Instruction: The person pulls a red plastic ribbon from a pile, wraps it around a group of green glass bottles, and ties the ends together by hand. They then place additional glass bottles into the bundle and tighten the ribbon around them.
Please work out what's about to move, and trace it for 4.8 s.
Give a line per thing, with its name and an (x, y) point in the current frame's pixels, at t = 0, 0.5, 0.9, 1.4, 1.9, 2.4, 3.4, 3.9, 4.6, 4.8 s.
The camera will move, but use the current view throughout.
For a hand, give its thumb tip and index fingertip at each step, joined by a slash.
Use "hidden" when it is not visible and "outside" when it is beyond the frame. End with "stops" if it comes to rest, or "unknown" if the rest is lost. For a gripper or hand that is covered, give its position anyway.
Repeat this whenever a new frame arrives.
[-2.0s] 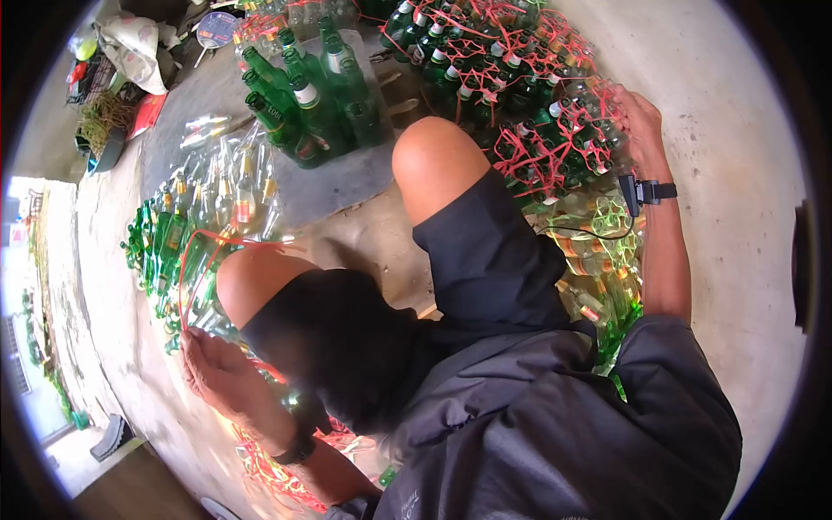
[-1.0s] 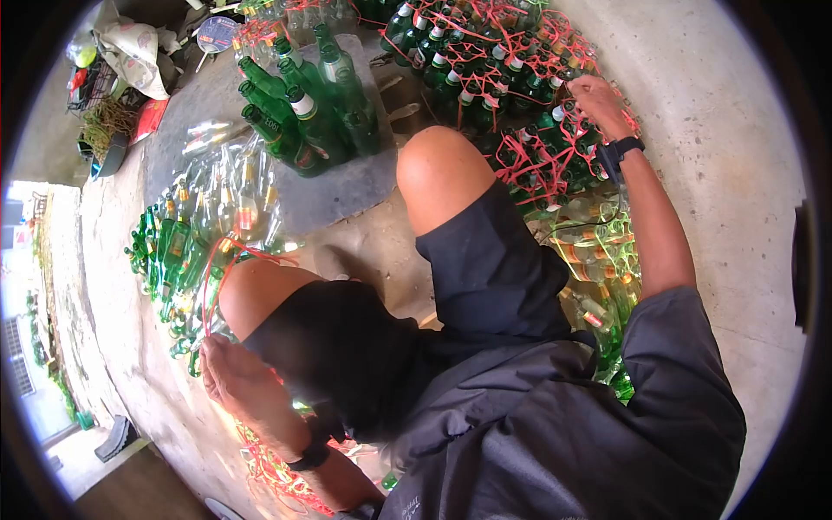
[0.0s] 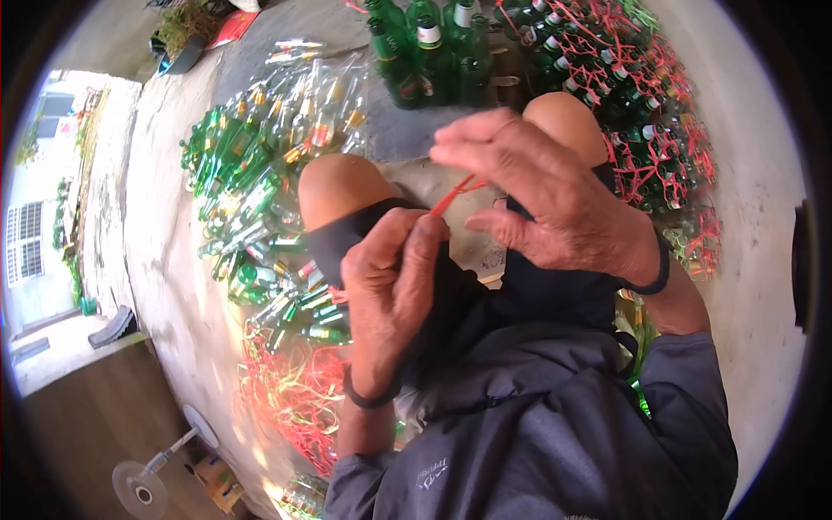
red plastic ribbon: (449, 199) (438, 238) (410, 219) (432, 206) (438, 273) (436, 308) (463, 287) (455, 295) (421, 253) (459, 245)
left hand: (429, 220)/(438, 234) (413, 262)/(415, 266) (325, 298)/(329, 302) (312, 316)/(315, 321) (403, 332)/(399, 332) (414, 341)/(404, 334) (402, 351)/(395, 348) (411, 343)/(401, 339) (388, 349)/(381, 345) (439, 341)/(430, 338)
right hand: (482, 205)/(451, 155) (474, 229)/(476, 230) (555, 118)/(547, 139) (664, 47)/(645, 39) (535, 182)/(520, 159) (463, 283)/(476, 283) (581, 158)/(572, 146) (488, 261)/(502, 274) (659, 79)/(643, 86) (464, 268)/(447, 260)

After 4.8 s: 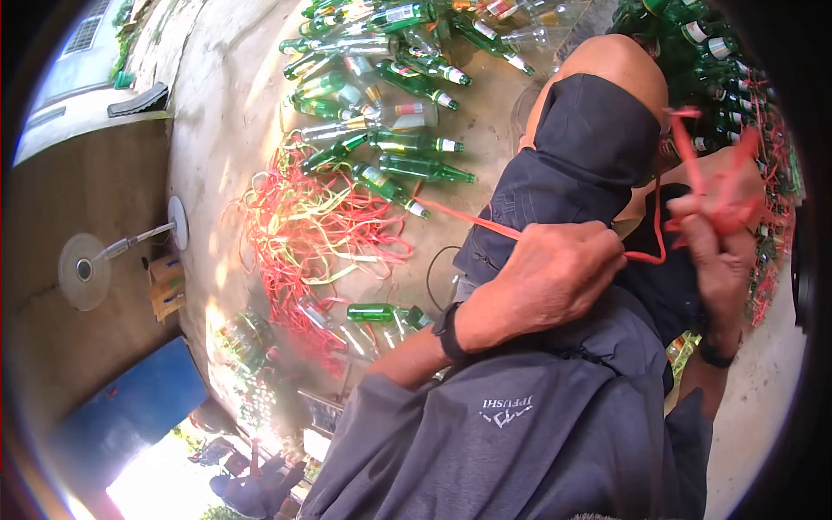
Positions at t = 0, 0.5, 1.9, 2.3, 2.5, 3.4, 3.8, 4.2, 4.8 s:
red plastic ribbon: (709, 201) (662, 223) (661, 217) (738, 182) (761, 191) (696, 180) (765, 173) (706, 154) (695, 159)
left hand: (615, 265)/(611, 255) (614, 248)/(608, 239) (607, 250)/(604, 241) (507, 207)/(502, 208) (491, 202)/(485, 210) (579, 211)/(570, 206) (478, 166)/(479, 176) (575, 183)/(568, 186) (549, 169)/(544, 172)
right hand: (689, 220)/(680, 202) (647, 255)/(642, 259) (643, 247)/(641, 260) unknown

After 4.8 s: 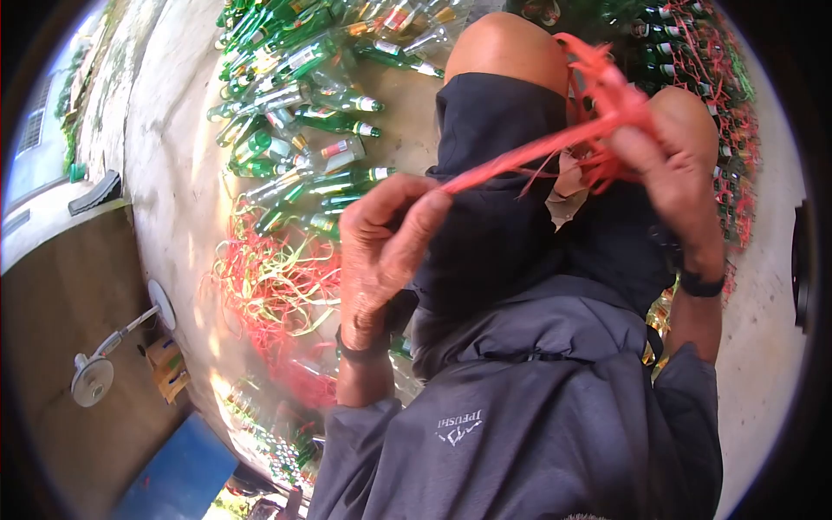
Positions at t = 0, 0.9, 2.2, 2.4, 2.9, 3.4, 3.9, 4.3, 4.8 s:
red plastic ribbon: (605, 123) hidden (742, 150) (723, 144) (719, 175) (747, 159) (758, 165) (734, 182) (742, 122)
left hand: (438, 195)/(437, 198) (388, 132)/(403, 124) (740, 149)/(733, 133) (715, 159)/(711, 143) (729, 153)/(726, 141) (735, 189)/(733, 170) (752, 164)/(740, 176) (741, 129)/(740, 155) (743, 125)/(740, 156)

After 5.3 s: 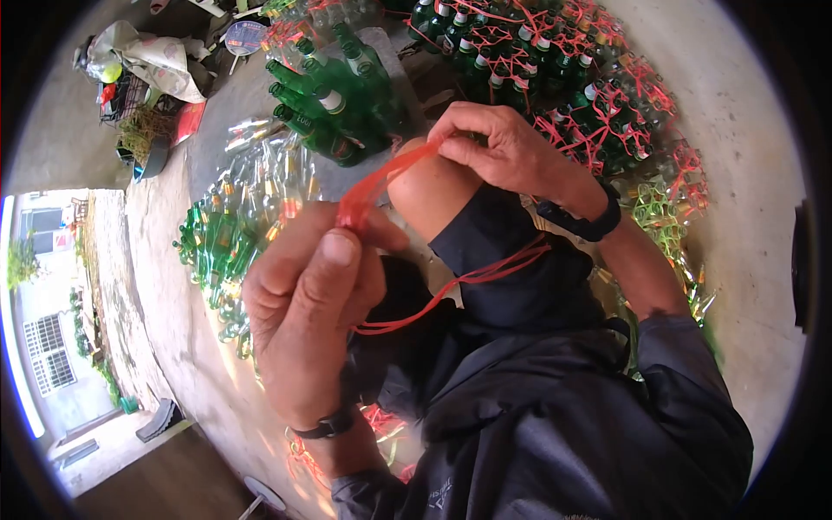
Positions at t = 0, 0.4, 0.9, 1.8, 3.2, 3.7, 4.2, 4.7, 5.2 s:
red plastic ribbon: (383, 175) (363, 157) (372, 167) (427, 147) (343, 26) (450, 130) (456, 145) (457, 146) (454, 158)
left hand: (341, 234)/(374, 211) (233, 266)/(257, 246) (234, 242)/(251, 237) (258, 237)/(269, 256) (259, 112)/(268, 116) (294, 139)/(299, 149) (305, 150)/(307, 154) (315, 156)/(317, 161) (328, 176)/(324, 180)
right hand: (446, 146)/(435, 141) (495, 119)/(493, 120) (534, 112)/(541, 125) (598, 84)/(599, 94) (381, 20)/(387, 32) (400, 60)/(398, 66) (400, 78)/(402, 87) (393, 67)/(398, 80) (408, 93)/(415, 103)

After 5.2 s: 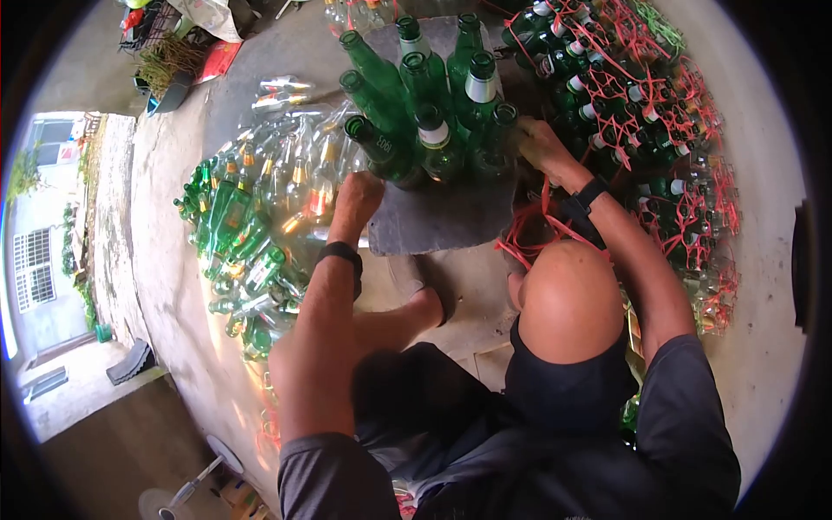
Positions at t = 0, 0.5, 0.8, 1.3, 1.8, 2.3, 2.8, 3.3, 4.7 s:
red plastic ribbon: (533, 224) (523, 234) (514, 174) (519, 179) (524, 181) (516, 187) stops
left hand: (377, 189)/(370, 190) (400, 197)/(406, 204) (414, 207)/(426, 211) (442, 204)/(451, 207) (486, 196)/(498, 199) (506, 187)/(516, 190) (507, 184)/(518, 188) (506, 187)/(515, 191) (506, 191)/(502, 181)
right hand: (509, 129)/(511, 143) (515, 170)/(514, 185) (512, 188)/(513, 201) (516, 195)/(519, 209) (531, 208)/(534, 227) (519, 239)/(524, 243) (526, 204)/(510, 210) (528, 183)/(519, 189) (531, 177)/(530, 191)

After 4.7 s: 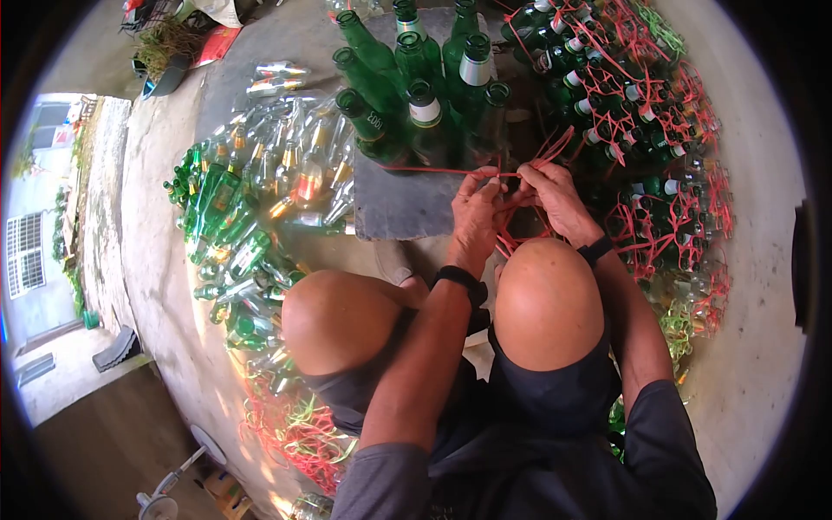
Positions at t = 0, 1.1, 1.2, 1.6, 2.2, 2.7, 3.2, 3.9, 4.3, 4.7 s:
red plastic ribbon: (504, 174) (501, 146) (498, 150) (506, 151) (500, 157) (500, 159) (498, 163) (501, 159) (503, 171) (507, 171)
right hand: (524, 166)/(522, 179) (510, 150)/(510, 168) (506, 144)/(504, 161) (516, 160)/(511, 166) (512, 164)/(508, 170) (511, 161)/(504, 162) (506, 160)/(501, 163) (506, 176)/(495, 170) (532, 186)/(531, 189) (557, 172)/(564, 180)

